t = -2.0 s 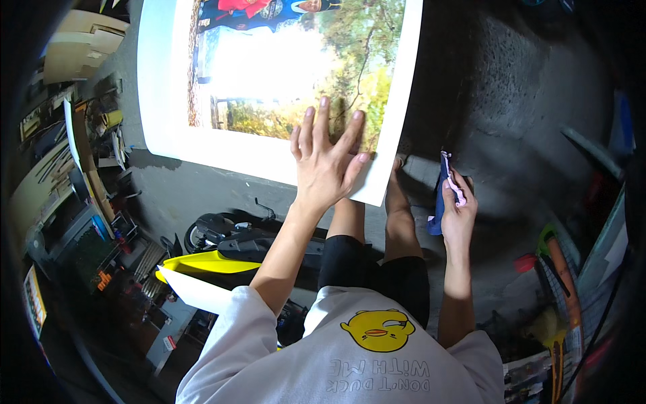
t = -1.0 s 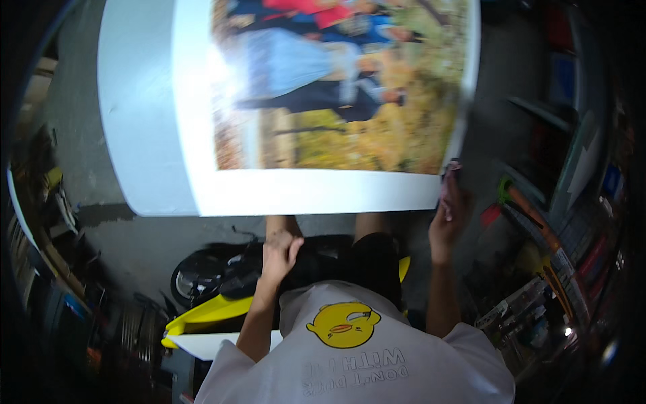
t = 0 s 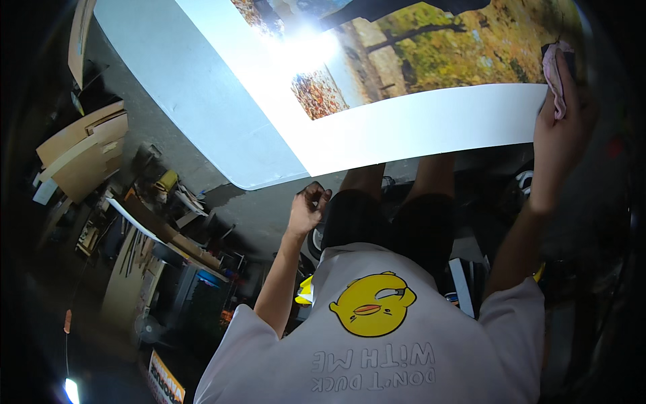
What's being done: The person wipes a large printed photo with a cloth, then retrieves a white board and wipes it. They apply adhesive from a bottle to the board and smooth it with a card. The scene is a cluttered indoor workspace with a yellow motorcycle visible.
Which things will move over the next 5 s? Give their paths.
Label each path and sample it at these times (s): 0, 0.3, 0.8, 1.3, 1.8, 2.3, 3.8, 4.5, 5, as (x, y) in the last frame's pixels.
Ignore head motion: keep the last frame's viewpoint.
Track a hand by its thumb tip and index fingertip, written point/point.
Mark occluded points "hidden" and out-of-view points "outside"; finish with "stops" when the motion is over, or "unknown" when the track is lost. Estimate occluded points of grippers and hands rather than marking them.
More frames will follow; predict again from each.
pink and navy cloth: (555, 73) (550, 72) (566, 69) (562, 46) (573, 86) (569, 58) (581, 105) stops
left hand: (328, 192)/(321, 197) (329, 198)/(323, 201) (300, 193)/(293, 199) (208, 89)/(214, 97) (209, 89)/(209, 94) (207, 88)/(208, 95) (480, 92)/(476, 58) (545, 91)/(531, 44) (541, 122)/(566, 83)
right hand: (557, 89)/(554, 53) (556, 99)/(551, 56) (560, 100)/(569, 54) (548, 74)/(564, 30) (561, 103)/(576, 72) (557, 80)/(569, 43) (577, 126)/(580, 93) (566, 113)/(579, 89) (573, 113)/(577, 89)

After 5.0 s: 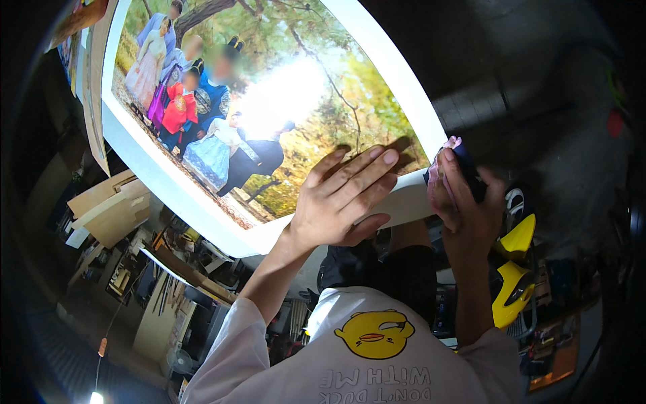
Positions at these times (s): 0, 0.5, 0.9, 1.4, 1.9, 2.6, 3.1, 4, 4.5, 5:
left hand: (384, 214)/(393, 176) (353, 254)/(354, 234) (269, 167)/(260, 176) (362, 131)/(310, 125) (362, 109)/(308, 104) (366, 125)/(309, 118) (364, 126)/(310, 121) (377, 136)/(324, 129) (394, 124)/(337, 118) (400, 124)/(343, 119)
right hand: (435, 188)/(444, 156) (420, 191)/(437, 154) (424, 196)/(444, 164) (426, 194)/(446, 164) (424, 194)/(448, 161) (427, 193)/(449, 161) (428, 192)/(447, 161) (431, 196)/(447, 166) (435, 192)/(445, 164) (427, 193)/(443, 164)

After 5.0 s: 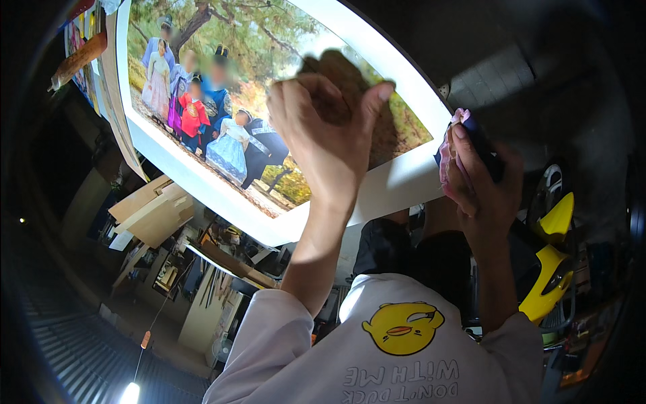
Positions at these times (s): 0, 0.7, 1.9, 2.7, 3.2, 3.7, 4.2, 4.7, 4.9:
left hand: (397, 98)/(336, 102) (399, 99)/(340, 108) (388, 85)/(336, 99) (393, 88)/(343, 101) (397, 92)/(349, 105) (393, 85)/(345, 102) (395, 106)/(351, 119) (397, 109)/(354, 124) (376, 101)/(333, 120)
right hand: (442, 170)/(452, 137) (439, 172)/(455, 136) (453, 167)/(454, 142) (455, 167)/(449, 157) (453, 168)/(452, 154) (448, 170)/(448, 155) (451, 168)/(444, 160) (445, 173)/(447, 148) (446, 174)/(449, 144)

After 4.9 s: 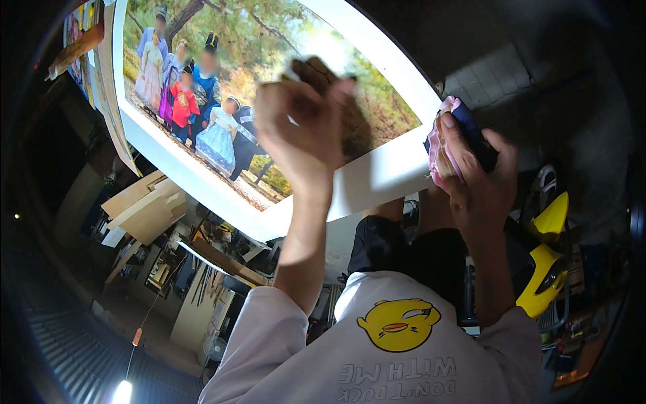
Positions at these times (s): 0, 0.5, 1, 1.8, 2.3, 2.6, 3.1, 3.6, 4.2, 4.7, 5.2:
pink and navy cloth: (454, 134) (455, 135) (456, 136) (456, 137) (457, 136) (456, 137) (456, 137) (455, 137) (456, 137) (406, 114) (366, 114)
left hand: (362, 88)/(319, 108) (375, 93)/(328, 106) (367, 86)/(325, 105) (366, 82)/(327, 103) (363, 92)/(329, 109) (363, 90)/(328, 108) (365, 91)/(329, 110) (362, 94)/(329, 113) (393, 105)/(356, 119) (284, 153)/(275, 158) (254, 200)/(267, 204)
right hand: (436, 164)/(438, 133) (437, 164)/(439, 132) (432, 167)/(438, 129) (433, 172)/(441, 128) (434, 171)/(444, 127) (433, 174)/(443, 127) (433, 172)/(442, 127) (433, 177)/(441, 128) (434, 173)/(441, 127) (405, 143)/(383, 103) (381, 150)/(353, 106)

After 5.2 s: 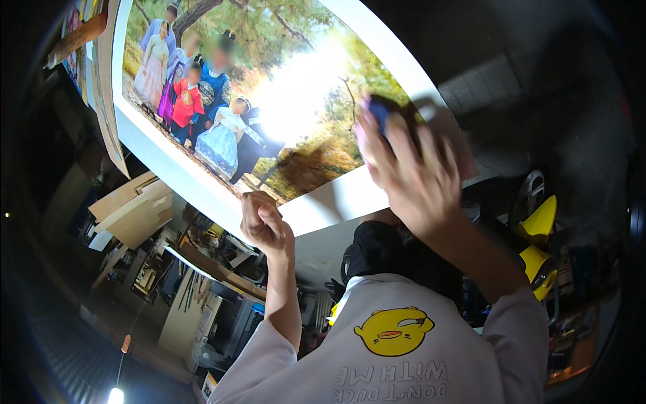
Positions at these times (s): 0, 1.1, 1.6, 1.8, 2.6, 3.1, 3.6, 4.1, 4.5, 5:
pink and navy cloth: (376, 121) (382, 153) (367, 106) (394, 141) (363, 97) (365, 120) (389, 87) (397, 87) (389, 77) (399, 90)
left hand: (260, 203)/(271, 208) (338, 242)/(335, 256) (335, 239)/(334, 238) (336, 236)/(337, 236) (342, 240)/(342, 231) (348, 236)/(350, 223) (373, 236)/(367, 223) (373, 271)/(378, 261) (325, 206)/(316, 182) (347, 176)/(300, 133)
right hand: (387, 155)/(366, 113) (380, 178)/(376, 144) (372, 160)/(376, 129) (393, 175)/(397, 148) (361, 139)/(360, 98) (365, 152)/(362, 116) (390, 122)/(368, 64) (389, 115)/(380, 65) (389, 113)/(364, 57) (405, 132)/(380, 76)

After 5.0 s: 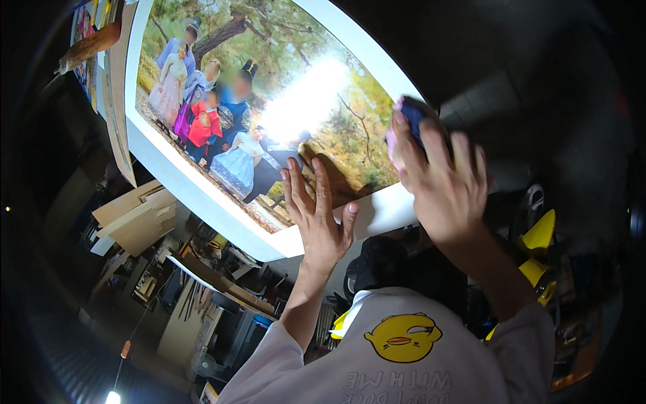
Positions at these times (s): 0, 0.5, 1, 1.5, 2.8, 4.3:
pink and navy cloth: (408, 124) (515, 135) (512, 142) (506, 136) (511, 145) (515, 142)
left hand: (358, 201)/(316, 160) (406, 205)/(358, 158) (412, 198)/(375, 148) (425, 158)/(348, 101) (415, 165)/(339, 110) (413, 148)/(319, 95)
right hand: (412, 162)/(392, 112) (521, 154)/(515, 109) (511, 155)/(511, 120) (513, 154)/(510, 119) (517, 158)/(514, 124) (514, 154)/(517, 119)

